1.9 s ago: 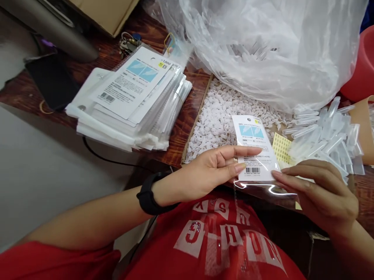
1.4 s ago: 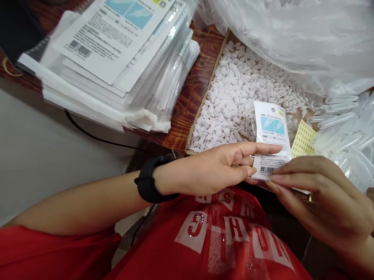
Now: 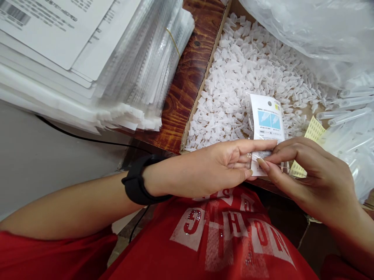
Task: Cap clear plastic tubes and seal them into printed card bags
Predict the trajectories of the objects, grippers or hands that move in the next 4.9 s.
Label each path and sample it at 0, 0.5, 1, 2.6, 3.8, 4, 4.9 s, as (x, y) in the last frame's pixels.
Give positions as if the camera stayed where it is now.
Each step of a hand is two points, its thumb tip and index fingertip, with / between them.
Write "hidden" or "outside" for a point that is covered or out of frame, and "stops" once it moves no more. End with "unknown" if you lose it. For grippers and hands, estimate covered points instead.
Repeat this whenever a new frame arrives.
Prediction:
printed card bag: (268, 135) (268, 135) (270, 136) (281, 218) (311, 241) (310, 232) (369, 252)
left hand: (260, 173)/(281, 144) (264, 167)/(282, 144) (260, 170)/(277, 142) (306, 218)/(287, 203) (313, 235)/(282, 259) (304, 228)/(287, 240) outside/(355, 261)
right hand: (264, 164)/(270, 167) (263, 163)/(269, 167) (293, 171)/(310, 140) (320, 246)/(310, 244) (326, 237)/(319, 218) (326, 239)/(314, 242) (347, 259)/(349, 255)

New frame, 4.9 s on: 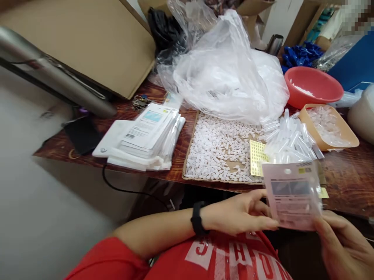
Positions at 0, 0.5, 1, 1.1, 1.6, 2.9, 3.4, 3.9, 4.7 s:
printed card bag: (292, 195) (271, 186) (255, 181) (255, 183) (249, 180) (248, 182) (244, 179) (246, 179) (246, 185)
left hand: (282, 221)/(286, 203) (286, 212)/(275, 192) (263, 197)/(258, 182) (264, 203)/(259, 184) (256, 202)/(254, 182) (258, 210)/(252, 181) (252, 194)/(248, 177) (252, 196)/(251, 182) (257, 215)/(250, 184)
right hand: (298, 214)/(299, 211) (287, 213)/(300, 190) (301, 217)/(304, 199) (289, 221)/(296, 199) (274, 223)/(288, 198) (266, 211)/(271, 215) (263, 216)/(266, 209) (264, 223)/(267, 222) (264, 205)/(268, 215)

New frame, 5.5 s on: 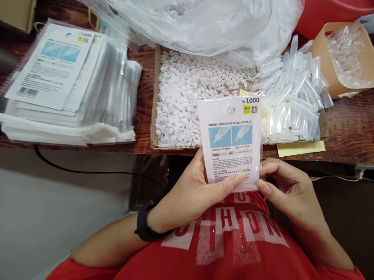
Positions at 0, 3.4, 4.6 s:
right hand: (253, 182)/(255, 181) (250, 103)/(237, 89) (252, 140)/(240, 146)

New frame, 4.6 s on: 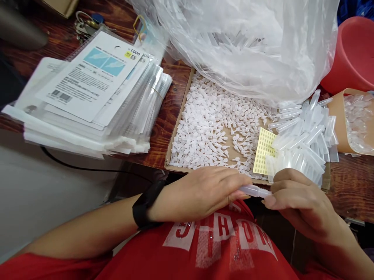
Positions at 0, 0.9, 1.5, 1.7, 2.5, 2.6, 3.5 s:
clear plastic tube: (254, 191) hidden hidden hidden (205, 145) (203, 147) (212, 174)
clear plastic tube: hidden hidden hidden (269, 108) (215, 145) (214, 146) (223, 172)
left hand: (245, 198)/(250, 188) (279, 121)/(280, 115) (271, 122)/(265, 119) (262, 117)/(257, 112) (219, 150)/(213, 162) (218, 152)/(211, 163) (224, 177)/(235, 170)
right hand: (273, 200)/(263, 208) (248, 173)/(239, 168) (242, 166)/(227, 163) (239, 161)/(228, 156) (240, 157)/(231, 145) (241, 156)/(231, 146) (252, 180)/(244, 176)

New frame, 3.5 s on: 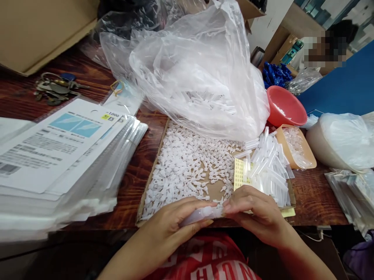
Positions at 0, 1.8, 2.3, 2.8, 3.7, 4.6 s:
clear plastic tube: (196, 217) (216, 213) (223, 214) (228, 215) hidden hidden
clear plastic tube: (207, 212) (227, 214) (234, 219) (238, 219) (232, 230) (235, 224)
left hand: (208, 218)/(218, 207) (234, 218)/(225, 223) (241, 217)/(220, 235) (246, 222)/(223, 234) (234, 243)/(215, 237) (228, 227)/(220, 227)
right hand: (234, 215)/(225, 214) (295, 144)/(300, 144) (290, 145)/(293, 144) unknown

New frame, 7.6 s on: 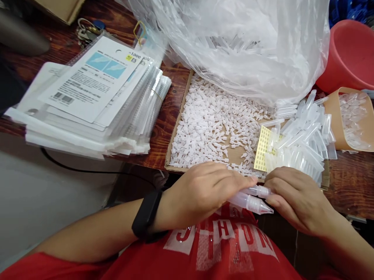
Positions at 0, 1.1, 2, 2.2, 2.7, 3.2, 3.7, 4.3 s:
printed card bag: (93, 78) (93, 78) (100, 81) (44, 44) (128, 74) (190, 97) (186, 97) (220, 122)
clear plastic tube: (254, 191) (208, 135) (228, 156) (227, 155) (234, 173) (252, 156) (250, 155) (240, 163)
clear plastic tube: (245, 201) (219, 137) (238, 147) (236, 146) (250, 166) (266, 150) (263, 150) (248, 158)
clear pointed cap: (266, 208) (210, 117) (225, 137) (222, 135) (230, 152) (252, 134) (251, 134) hidden
clear pointed cap: (267, 192) (200, 122) (213, 150) (212, 149) (215, 169) (238, 143) (237, 143) hidden
left hand: (236, 188)/(253, 182) (224, 125)/(235, 148) (93, 77)/(55, 76) (25, 27)/(29, 55) (106, 70)/(133, 63) (184, 101)/(184, 84) (183, 103)/(187, 85) (217, 123)/(216, 105)
right hand: (263, 200)/(264, 193) (237, 165)/(239, 151) (240, 161)/(243, 148) (238, 161)/(243, 147) (251, 183)/(261, 170) (262, 168)/(271, 161) (258, 167)/(269, 161) (244, 164)/(255, 155)

